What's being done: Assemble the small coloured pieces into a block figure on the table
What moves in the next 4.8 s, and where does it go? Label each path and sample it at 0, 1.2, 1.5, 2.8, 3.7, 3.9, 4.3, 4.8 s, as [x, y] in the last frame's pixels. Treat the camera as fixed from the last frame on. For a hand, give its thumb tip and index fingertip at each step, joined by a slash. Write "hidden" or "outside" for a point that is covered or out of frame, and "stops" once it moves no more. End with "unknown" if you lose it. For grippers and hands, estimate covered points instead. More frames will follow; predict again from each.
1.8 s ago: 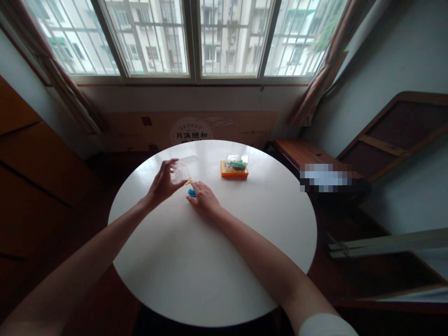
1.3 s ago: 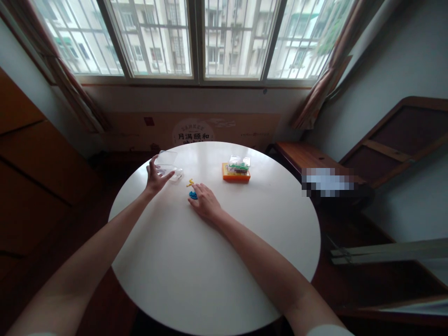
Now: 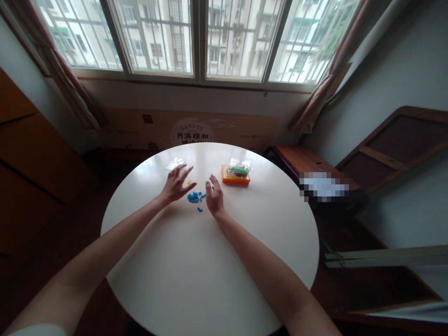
clear plastic box: [240, 167] [240, 167] [240, 167] [237, 167] [208, 194] [209, 194] [214, 192] [196, 183]
blue and yellow block pieces: [195, 198] [177, 191] [176, 192] hidden [172, 192] stops
green block pieces: [240, 172] [240, 172] [240, 172] [238, 170] [210, 197] [211, 197] [216, 196] [195, 186]
left hand: [195, 183]/[192, 167] [184, 191]/[188, 190] [183, 191]/[188, 184] [192, 185]/[194, 184] [212, 200]/[209, 186] [212, 201]/[209, 185] [212, 202]/[209, 185] [196, 189]/[197, 174]
right hand: [208, 182]/[210, 175] [204, 184]/[205, 176] [204, 184]/[205, 176] [238, 171]/[239, 161] [217, 197]/[211, 194] [216, 194]/[211, 193] [221, 169]/[221, 170] [201, 186]/[203, 180]

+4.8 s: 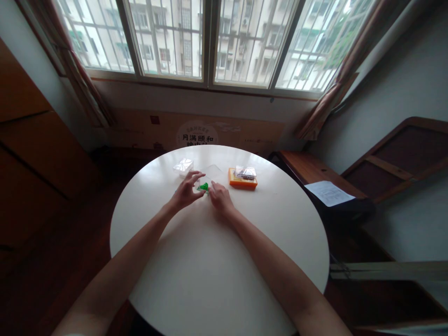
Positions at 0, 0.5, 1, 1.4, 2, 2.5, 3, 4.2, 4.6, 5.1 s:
clear plastic box: [205, 184] [209, 184] [216, 189] [212, 179] [207, 167] stops
green block pieces: [204, 187] [205, 186] [208, 192] [207, 189] [208, 190] [213, 192] [212, 191] [197, 184] [194, 188] [193, 186]
left hand: [204, 190]/[206, 175] [202, 190]/[212, 178] [204, 194]/[218, 191] [197, 186]/[210, 179] [208, 176]/[204, 172] [220, 194]/[215, 181] [213, 191]/[214, 192] [208, 193]/[207, 185] [198, 188]/[199, 188] [199, 186]/[195, 180]
right hand: [208, 187]/[210, 182] [203, 198]/[210, 182] [202, 196]/[205, 187] [203, 197]/[209, 183] [204, 195]/[209, 182] [229, 180]/[223, 178] [230, 181]/[225, 177] [226, 183]/[221, 178] stops

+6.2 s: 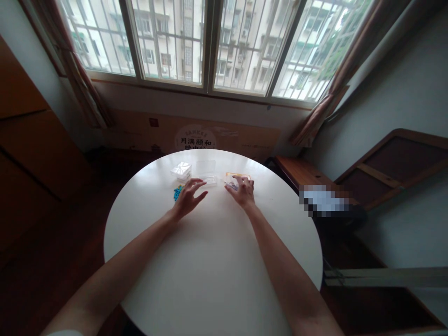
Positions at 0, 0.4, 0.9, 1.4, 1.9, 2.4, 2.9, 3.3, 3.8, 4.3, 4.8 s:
clear plastic box: [236, 185] [214, 198] [216, 202] [222, 207] [213, 193] [213, 191] [221, 195] [223, 195] [208, 182] [211, 180] [210, 179]
dark brown block pieces: hidden hidden hidden [222, 206] [214, 196] [212, 192] [216, 199] [214, 200] [213, 198] [213, 198] [206, 197]
left hand: [206, 192]/[207, 183] [214, 204]/[211, 196] [217, 208]/[215, 200] [216, 216]/[216, 193] [212, 201]/[211, 188] [209, 201]/[214, 185] [207, 202]/[221, 196] [205, 199]/[221, 198] [206, 183]/[203, 176] [209, 184]/[206, 174] [178, 184]/[179, 186]
right hand: [227, 186]/[233, 178] [219, 205]/[216, 196] [222, 207]/[216, 202] [225, 201]/[222, 201] [222, 182]/[223, 185] [206, 204]/[218, 187] [207, 202]/[213, 191] [207, 201]/[213, 190] [206, 202]/[217, 188] [206, 202]/[218, 188] [199, 205]/[207, 190]

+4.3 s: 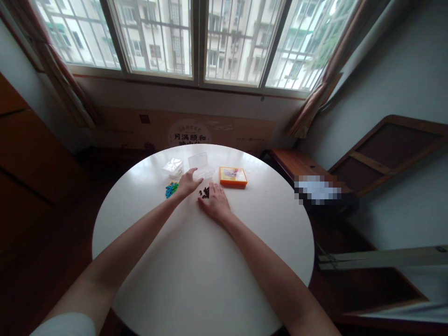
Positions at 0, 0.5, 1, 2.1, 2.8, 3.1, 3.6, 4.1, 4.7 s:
clear plastic box: [204, 175] [202, 174] [202, 174] [203, 174] [168, 179] [159, 172] [150, 170] [169, 160] [174, 159]
dark brown block pieces: [205, 193] [198, 192] hidden [175, 192] stops
left hand: [202, 179]/[198, 169] [168, 181]/[170, 183] [165, 178]/[171, 178] [164, 178]/[170, 177] [154, 171]/[165, 169] [157, 177]/[156, 169] [158, 175]/[152, 169] [176, 160]/[171, 154] [182, 168]/[175, 155]
right hand: [199, 198]/[210, 183] [191, 201]/[199, 185] [166, 188]/[176, 180] [201, 177]/[198, 175] [179, 190]/[170, 185] [184, 190]/[177, 182] [189, 189]/[184, 183] stops

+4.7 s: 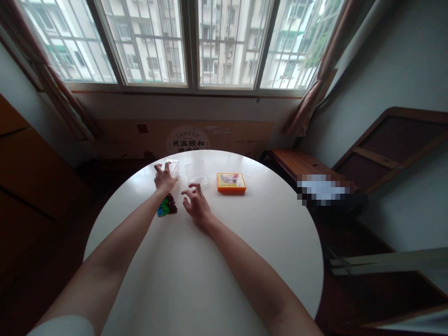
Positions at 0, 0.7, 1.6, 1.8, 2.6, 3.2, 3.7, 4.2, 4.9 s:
clear plastic box: [198, 174] [198, 174] [167, 166] stops
orange plastic box: [231, 183] [231, 183] [231, 183] [231, 183] [205, 191] [203, 216] [205, 208] [194, 194] [162, 186]
tan block pieces: hidden hidden hidden hidden hidden hidden [207, 213] [193, 201] [161, 192]
left hand: [178, 177]/[170, 164] [194, 184]/[199, 168] [174, 163]/[169, 157] [180, 168]/[173, 159] [181, 200]/[181, 195] [199, 229]/[201, 203] [200, 232]/[188, 194] [190, 215]/[181, 185] [162, 206]/[154, 170]
right hand: [185, 199]/[181, 193] [191, 194]/[188, 190] [199, 189]/[194, 186] [208, 186]/[206, 176] [202, 202]/[205, 186] [207, 230]/[196, 212] [212, 184]/[213, 184] [209, 176]/[219, 169] [171, 211]/[179, 190]

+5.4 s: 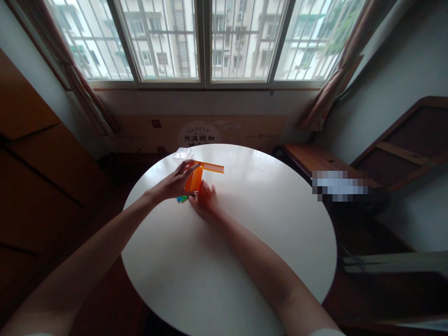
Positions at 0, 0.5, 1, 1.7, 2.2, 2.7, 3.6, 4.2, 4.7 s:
orange plastic box: [196, 177] [198, 184] [201, 183] [201, 170] [217, 170] [216, 170] [219, 169] [219, 170] [217, 173]
dark brown block pieces: [189, 191] [189, 191] [189, 191] [189, 191] [189, 191] [190, 194] [191, 197] [196, 195] [201, 193]
left hand: [195, 192]/[201, 166] [193, 186]/[209, 177] [195, 186]/[208, 177] [201, 183]/[193, 161] [197, 194]/[189, 179] [203, 189]/[205, 187] [200, 181]/[194, 175] [205, 196]/[209, 191] [209, 198]/[208, 184]
right hand: [190, 197]/[199, 181] [190, 197]/[199, 182] [190, 195]/[200, 181] [217, 171]/[217, 167] [225, 172]/[234, 169] [223, 171]/[231, 169] [228, 172]/[233, 170] [227, 171]/[231, 170] [223, 172]/[224, 170]

